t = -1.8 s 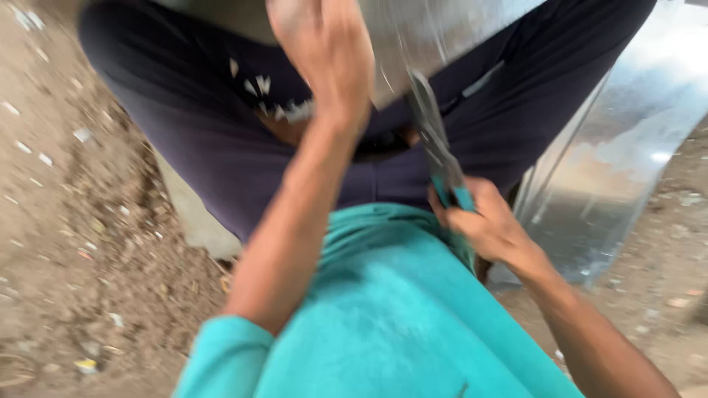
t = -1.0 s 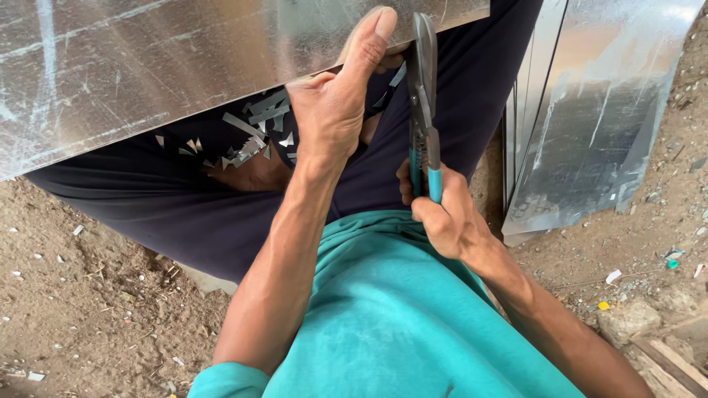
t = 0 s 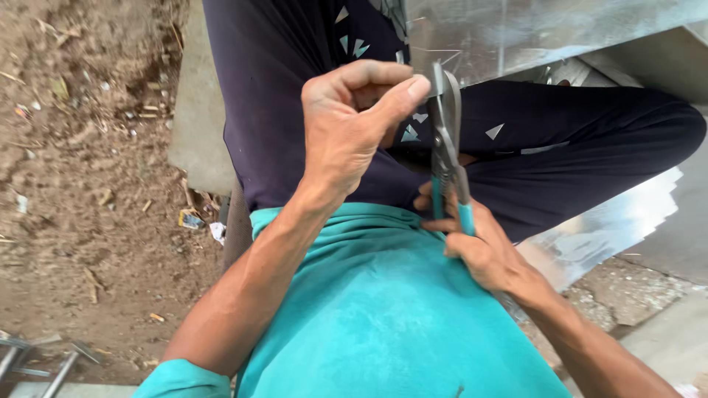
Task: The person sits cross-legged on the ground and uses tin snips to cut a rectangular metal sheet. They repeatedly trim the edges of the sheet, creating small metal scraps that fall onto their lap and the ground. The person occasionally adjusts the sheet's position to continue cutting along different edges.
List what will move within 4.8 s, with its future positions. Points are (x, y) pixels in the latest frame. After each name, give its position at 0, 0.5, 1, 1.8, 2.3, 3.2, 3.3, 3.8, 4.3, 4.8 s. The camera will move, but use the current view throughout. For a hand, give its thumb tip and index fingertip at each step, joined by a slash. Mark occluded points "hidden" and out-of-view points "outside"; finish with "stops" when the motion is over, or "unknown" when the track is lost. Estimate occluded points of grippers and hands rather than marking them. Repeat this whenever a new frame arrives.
teal-handled tin snips: (447, 149) (446, 143) (453, 144) (491, 197) (524, 175) (501, 206) (503, 188) (496, 177) (485, 200) (474, 159)
rectangular shiny metal sheet: (520, 28) (508, 30) (526, 42) (508, 15) outside outside outside outside (452, 5) (478, 3)
left hand: (413, 92)/(411, 84) (414, 86)/(412, 85) (426, 109)/(423, 112) (462, 35)/(460, 23) (582, 141)/(574, 121) (585, 132)/(574, 114) (579, 141)/(568, 126) (575, 143)/(565, 132) (447, 86)/(452, 52) (451, 101)/(441, 53)
right hand: (453, 249)/(427, 189) (445, 235)/(427, 186) (454, 226)/(441, 199) (463, 246)/(453, 241) (469, 230)/(465, 188) (467, 262)/(461, 215) (466, 253)/(462, 208) (463, 239)/(451, 224) (485, 266)/(470, 231) (491, 236)/(471, 201)

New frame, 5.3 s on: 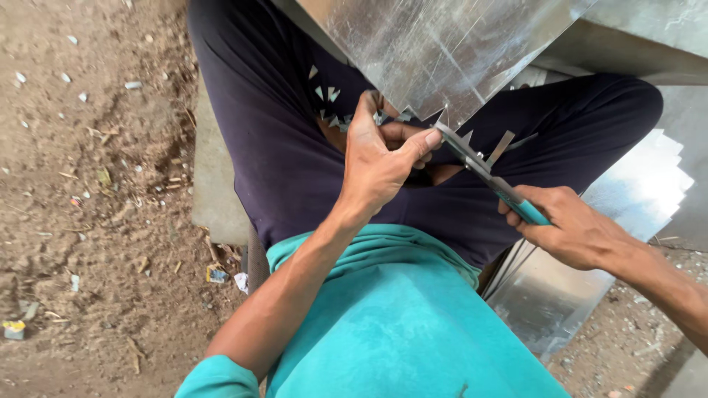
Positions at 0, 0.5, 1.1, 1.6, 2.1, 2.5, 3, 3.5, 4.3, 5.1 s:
teal-handled tin snips: (487, 175) (466, 161) (458, 160) (456, 157) (464, 208) (439, 176) (469, 176) (465, 150) (415, 118) (480, 125)
rectangular shiny metal sheet: (442, 44) outside outside outside outside (649, 238) (623, 208) stops
left hand: (432, 135)/(399, 117) outside outside outside outside (672, 286)/(657, 250) outside outside (337, 35)/(337, 3) (363, 12)/(374, 61)
right hand: (517, 228)/(508, 215) (489, 217)/(487, 216) (468, 212)/(462, 212) (471, 209)/(463, 209) (455, 226)/(443, 230) (427, 230)/(414, 228) (457, 225)/(441, 224) (461, 210)/(448, 206) (424, 191)/(405, 168) (490, 179)/(474, 157)

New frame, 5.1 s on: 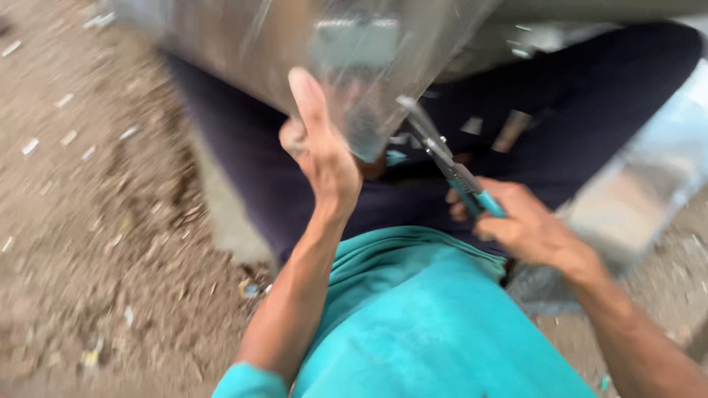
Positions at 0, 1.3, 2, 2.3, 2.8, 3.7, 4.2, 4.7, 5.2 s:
teal-handled tin snips: (454, 168) (465, 159) (424, 175) (399, 160) (400, 134) (392, 152) (421, 178) (468, 184) (476, 199)
rectangular shiny metal sheet: (332, 50) (352, 83) (316, 56) (337, 55) (344, 62) (348, 83) (336, 85) (344, 69) (412, 66)
left hand: (323, 83)/(341, 124) (447, 123)/(449, 108) (291, 121)/(271, 90) (286, 146)/(250, 99) (289, 139)/(249, 97) (311, 104)/(271, 63) (328, 115)/(315, 80) (345, 111)/(345, 93) (458, 130)/(465, 129)
right hand: (468, 224)/(450, 198) (434, 230)/(421, 207) (445, 230)/(425, 209) (440, 224)/(399, 189) (451, 199)/(419, 172) (415, 229)/(392, 194) (442, 234)/(431, 230) (469, 248)/(457, 239) (467, 267)/(448, 230)

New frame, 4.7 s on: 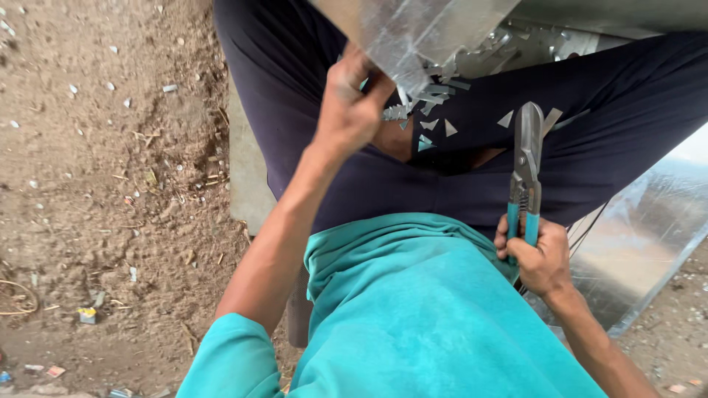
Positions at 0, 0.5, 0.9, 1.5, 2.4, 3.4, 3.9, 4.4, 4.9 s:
teal-handled tin snips: (525, 177) (532, 191) (549, 172) (535, 176) (465, 170) (515, 188) (487, 199) (469, 133) (476, 107)
rectangular shiny metal sheet: (409, 28) (487, 27) (501, 42) (481, 53) (563, 65) outside outside outside outside
left hand: (404, 72)/(407, 52) (521, 102)/(530, 105) (558, 111)/(568, 111) (556, 113)/(553, 102) (428, 104)/(403, 82) (534, 41)/(537, 52) outside (361, 71)/(347, 60) (362, 67)/(323, 75)
right hand: (515, 245)/(503, 234) (509, 260)/(494, 220) (515, 244)/(503, 220) (505, 241)/(495, 230) (479, 242)/(459, 208) (494, 250)/(488, 244) (479, 257)/(473, 253) (503, 196)/(478, 164) (522, 146)/(523, 147)

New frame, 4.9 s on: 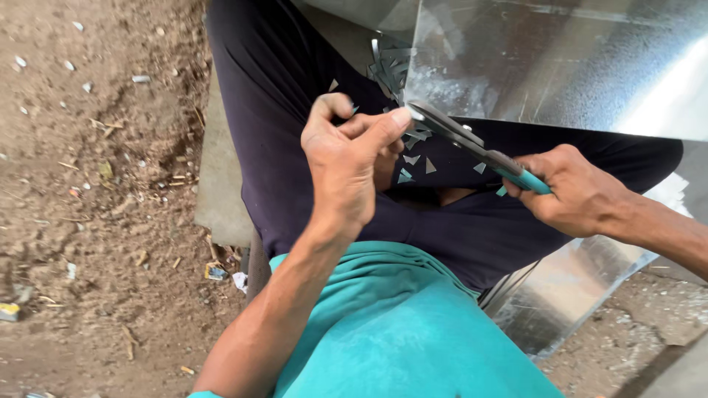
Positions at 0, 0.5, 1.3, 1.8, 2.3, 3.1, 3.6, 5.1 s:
teal-handled tin snips: (478, 149) (498, 240) (493, 192) (511, 183) (533, 220) (503, 243) (490, 182) (523, 220)
rectangular shiny metal sheet: (559, 61) (558, 40) (538, 109) (555, 116) (482, 73) (557, 87) (501, 102) (518, 56)
left hand: (396, 112)/(347, 110) outside (445, 143)/(448, 120) (468, 20)/(445, 71) (573, 152)/(564, 135) (559, 119)/(548, 108) (460, 153)/(441, 92) (571, 170)/(559, 156)
right hand: (520, 194)/(518, 194) (509, 294)/(507, 290) (512, 255)/(497, 232) (543, 237)/(540, 236) (499, 278)/(486, 248) (498, 294)/(489, 291) (514, 259)/(482, 202) (488, 280)/(476, 238)

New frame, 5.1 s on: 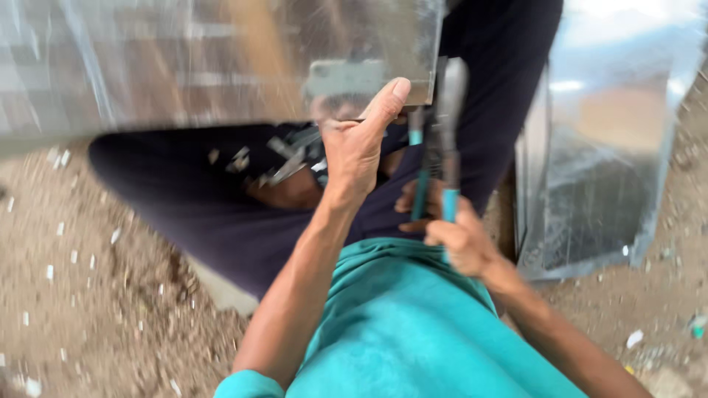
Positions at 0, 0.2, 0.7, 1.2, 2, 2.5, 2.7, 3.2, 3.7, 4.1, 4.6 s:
teal-handled tin snips: (442, 149) (445, 147) (452, 148) (463, 156) (459, 147) (451, 160) (448, 164) (440, 176) (432, 189) (469, 173) (441, 181)
rectangular shiny metal sheet: (210, 61) (215, 60) (195, 36) outside outside outside (588, 103) (596, 185) (571, 148) stops
left hand: (402, 90)/(395, 80) (425, 84)/(417, 68) (408, 99)/(401, 83) (403, 110)/(395, 93) outside (554, 23)/outside (682, 107)/(700, 56) outside (568, 57)/(597, 40) (427, 134)/(456, 110) (307, 141)/(328, 88)
right hand: (435, 231)/(411, 193) (433, 224)/(415, 182) (446, 205)/(443, 198) (470, 212)/(461, 207) (468, 203)/(454, 202) (439, 193)/(429, 191) (449, 201)/(452, 204) (427, 233)/(432, 214) (456, 224)/(457, 204) (466, 218)/(458, 205) (456, 212)/(455, 196)

